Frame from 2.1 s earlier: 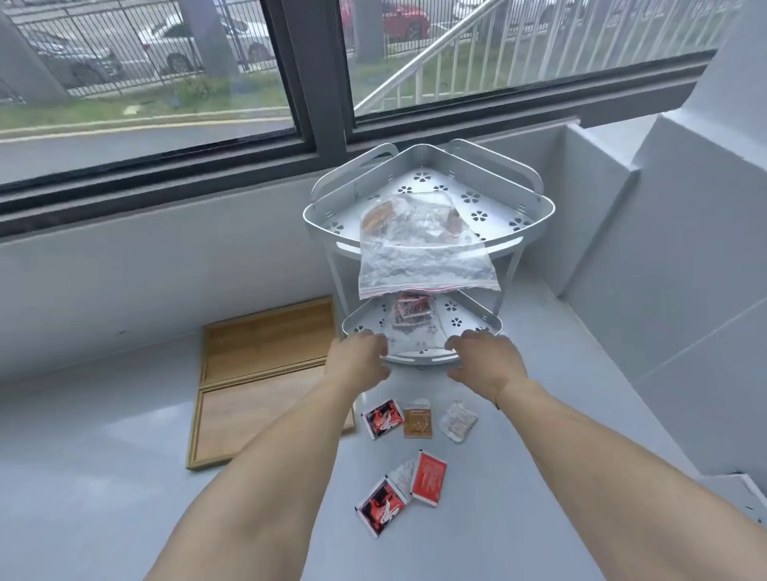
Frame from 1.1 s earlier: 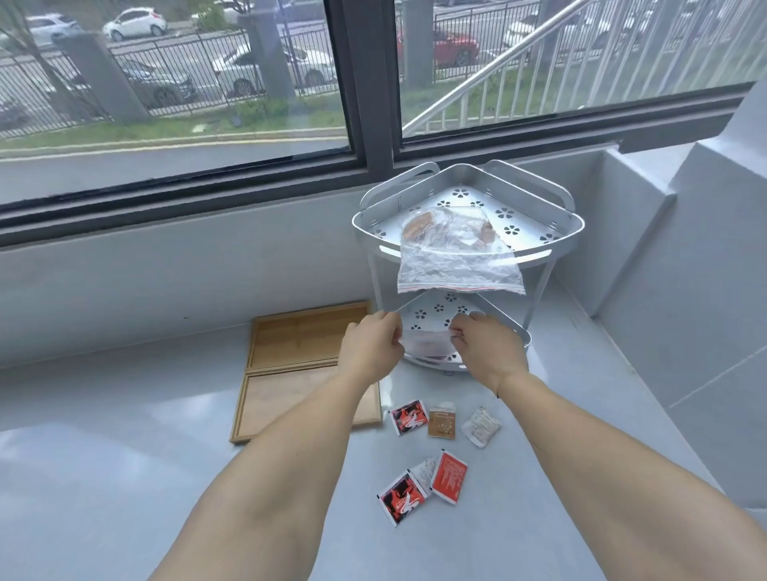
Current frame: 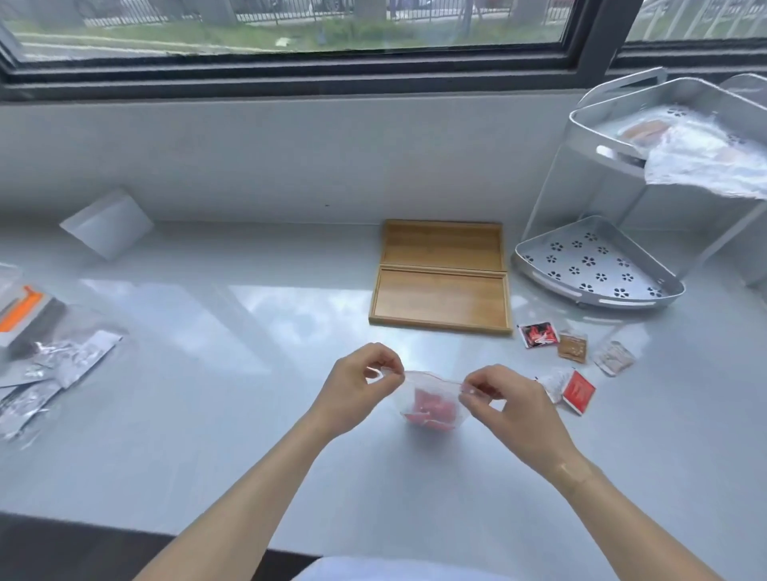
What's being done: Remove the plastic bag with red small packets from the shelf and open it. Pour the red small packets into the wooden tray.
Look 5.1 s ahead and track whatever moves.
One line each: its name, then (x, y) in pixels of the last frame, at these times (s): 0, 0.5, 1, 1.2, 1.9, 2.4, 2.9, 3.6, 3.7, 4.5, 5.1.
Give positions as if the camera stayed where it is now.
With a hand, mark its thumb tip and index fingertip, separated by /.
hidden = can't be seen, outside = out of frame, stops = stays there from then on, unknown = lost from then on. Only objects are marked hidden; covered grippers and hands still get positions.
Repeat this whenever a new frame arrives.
clear zip bag for red packets: (433, 401) (425, 404) (434, 404) (424, 404) (442, 428) (447, 419) (440, 413) (446, 387) (448, 376) (415, 309) (422, 279)
bunch of red packets: (433, 409) hidden hidden hidden (440, 436) (438, 426) (435, 416) (435, 382) (435, 379) (411, 328) (401, 289)
left hand: (398, 378)/(400, 377) (430, 385)/(426, 415) (425, 404)/(425, 416) (432, 402)/(427, 415) (438, 404)/(432, 420) (438, 398)/(437, 409) (430, 385)/(429, 396) (406, 373)/(394, 382) (413, 365)/(400, 375) (392, 353)/(406, 359) (373, 300)/(379, 307)
right hand: (463, 400)/(463, 394) (449, 404)/(446, 411) (426, 421)/(428, 402) (424, 421)/(423, 406) (448, 410)/(462, 422) (457, 410)/(467, 418) (452, 399)/(459, 410) (499, 364)/(511, 370) (492, 350)/(501, 349) (420, 283)/(422, 285) (464, 252)/(463, 254)

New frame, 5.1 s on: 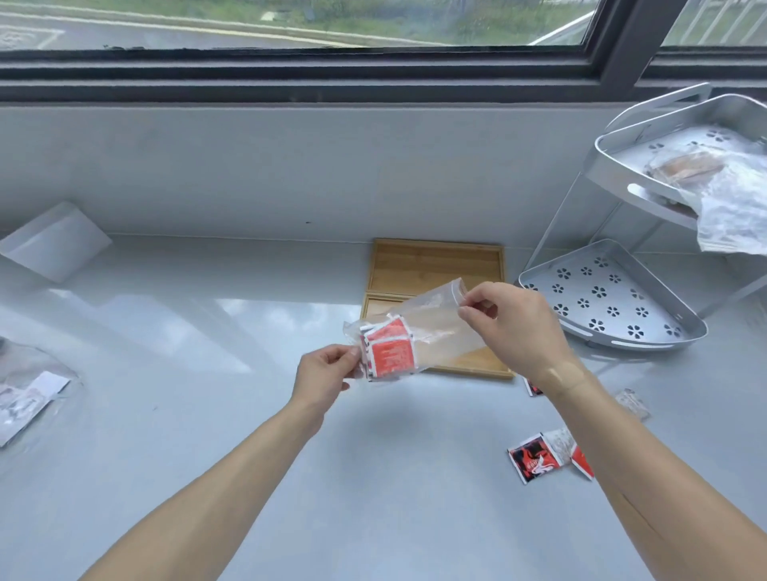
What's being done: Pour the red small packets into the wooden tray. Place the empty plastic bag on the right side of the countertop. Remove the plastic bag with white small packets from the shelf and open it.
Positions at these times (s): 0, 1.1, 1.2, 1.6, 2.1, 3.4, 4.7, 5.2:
clear zip bag for red packets: (413, 332) (410, 280) (408, 279) (391, 272) (402, 272) outside outside outside
bunch of red packets: (388, 347) (410, 322) (408, 323) (395, 325) (400, 333) (409, 331) stops
left hand: (356, 351)/(363, 360) (374, 245)/(374, 256) (372, 241)/(372, 253) (359, 230)/(359, 240) (362, 235)/(362, 245) (748, 486)/(747, 494) outside (671, 276)/(661, 267)
right hand: (464, 307)/(462, 309) (432, 319)/(434, 328) (428, 319)/(430, 328) (407, 314)/(409, 323) (432, 312)/(432, 319) outside outside outside

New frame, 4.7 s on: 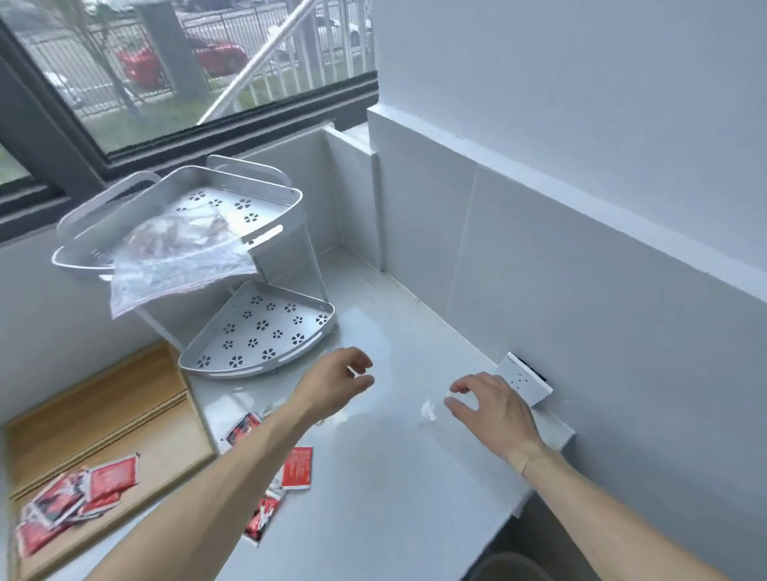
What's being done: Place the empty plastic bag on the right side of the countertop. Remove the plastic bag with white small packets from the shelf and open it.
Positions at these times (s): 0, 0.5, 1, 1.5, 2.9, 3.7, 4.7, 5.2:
clear zip bag for white packets: (177, 255) (177, 255) (181, 252) (152, 238) outside outside outside outside
bunch of white and brown packets: (171, 235) (171, 235) (184, 235) (173, 245) outside hidden hidden outside
left hand: (364, 375)/(364, 366) (129, 342)/(92, 349) (119, 308)/(111, 291) (20, 239)/(24, 237) outside outside outside outside
right hand: (444, 392)/(447, 386) (259, 297)/(253, 257) (229, 281)/(226, 271) (166, 210)/(169, 216) outside outside outside outside

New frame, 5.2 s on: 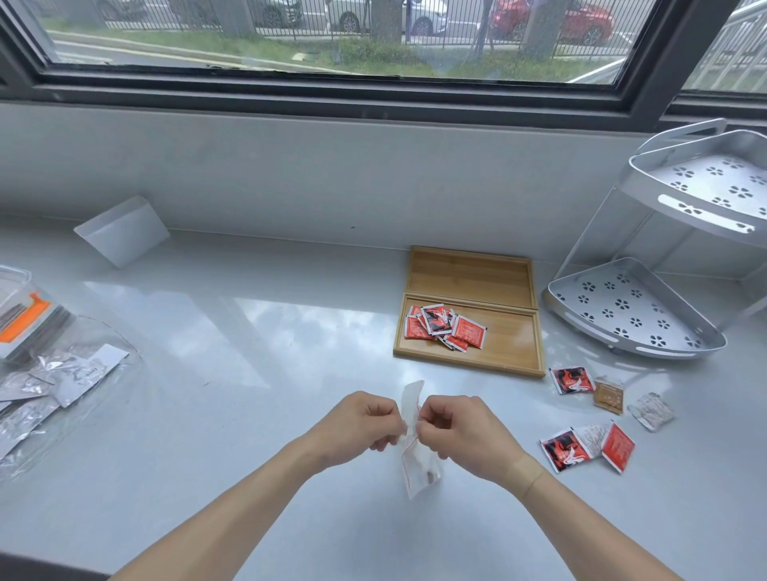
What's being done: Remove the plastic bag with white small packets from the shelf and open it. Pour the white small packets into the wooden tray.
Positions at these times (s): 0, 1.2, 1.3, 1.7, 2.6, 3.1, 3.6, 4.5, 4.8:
clear zip bag for white packets: (417, 443) (398, 385) (403, 370) (421, 331) (455, 257) (448, 235) (441, 222) (516, 299) (597, 391)
bunch of white and brown packets: (423, 470) (400, 407) (406, 395) (414, 360) (425, 273) (447, 272) (444, 270) stops
left hand: (401, 424)/(392, 439) (365, 349)/(370, 363) (363, 366)/(372, 375) (393, 356)/(401, 356) (421, 230)/(423, 229) (441, 186)/(444, 188) (441, 162)/(444, 164) (469, 262)/(475, 258) (552, 335)/(545, 359)
right hand: (426, 426)/(433, 436) (402, 357)/(401, 365) (405, 343)/(401, 349) (442, 291)/(437, 286) (492, 269)/(494, 274) (472, 267)/(473, 269) (461, 256)/(460, 256) (558, 298)/(542, 300) (666, 401)/(657, 402)

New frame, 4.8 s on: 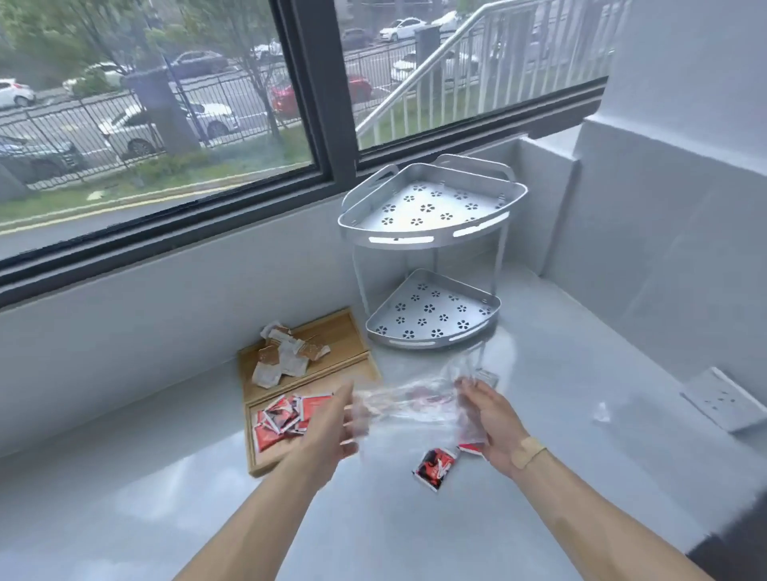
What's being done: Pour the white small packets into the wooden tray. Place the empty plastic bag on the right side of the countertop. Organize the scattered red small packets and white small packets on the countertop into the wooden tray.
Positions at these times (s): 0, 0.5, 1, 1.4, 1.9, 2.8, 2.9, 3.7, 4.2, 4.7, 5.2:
clear zip bag for white packets: (417, 411) (609, 488) (634, 508) (627, 501) (610, 465) stops
red and black packet: (423, 396) (423, 396) (423, 396) (423, 396) (423, 396) (423, 396) (423, 396) (430, 394) (424, 419) (352, 465) (326, 404)
red and black packet: (434, 467) (434, 467) (434, 467) (434, 467) (434, 467) (442, 459) (442, 459) (429, 408) (422, 426) (346, 472) (320, 409)
plain red packet: (471, 448) (471, 448) (471, 448) (471, 448) (471, 448) (476, 438) (479, 437) (492, 438) (491, 440) (423, 430) (360, 401)
left hand: (363, 384)/(371, 405) (562, 422)/(561, 436) (598, 435)/(596, 434) (579, 432)/(577, 431) (544, 428)/(540, 422) (447, 461)/(423, 446) (445, 462)/(425, 448) (418, 405)/(413, 399) (414, 434)/(406, 425) (335, 479)/(339, 469) (310, 409)/(314, 399)
right hand: (463, 389)/(460, 393) (688, 513)/(667, 520) (706, 559)/(696, 575) (696, 537)/outside (653, 478)/(666, 494) (477, 442)/(471, 411) (480, 443)/(476, 412) (495, 443)/(488, 416) (499, 442)/(482, 421) (429, 428)/(415, 423) (366, 389)/(353, 386)

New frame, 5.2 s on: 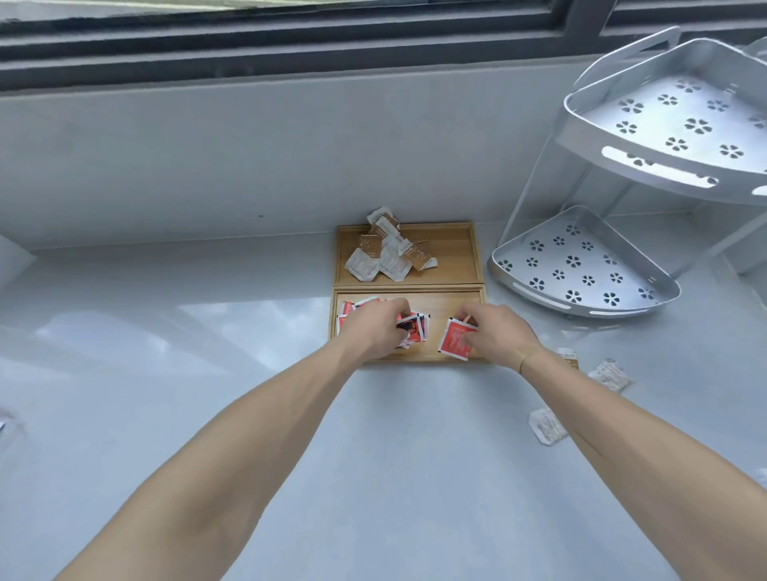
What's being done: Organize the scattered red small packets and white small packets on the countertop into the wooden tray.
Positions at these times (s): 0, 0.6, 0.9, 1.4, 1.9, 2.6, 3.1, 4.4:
red and black packet: (409, 328) (418, 342) stops
brown and white packet: (568, 358) (568, 358) (568, 358) (568, 358) (568, 358) (568, 358) (570, 375) (459, 407)
white packet: (609, 377) (609, 377) (609, 377) (609, 377) (609, 377) (608, 379) (628, 386) (528, 395)
white packet: (548, 425) (548, 425) (548, 425) (548, 425) (559, 422) (558, 421) (566, 354) (452, 394)
left hand: (401, 327)/(406, 315) (411, 334)/(403, 315) (412, 342)/(403, 320) (487, 415)/(473, 388) (557, 431)/(536, 398) (560, 427)/(552, 417) (569, 364)/(559, 334) (452, 398)/(449, 386)
right hand: (471, 331)/(455, 320) (457, 330)/(447, 306) (468, 355)/(464, 329) (576, 403)/(572, 384) (641, 399)/(635, 368) (617, 388)/(611, 372) (636, 396)/(629, 386) (530, 391)/(540, 401)

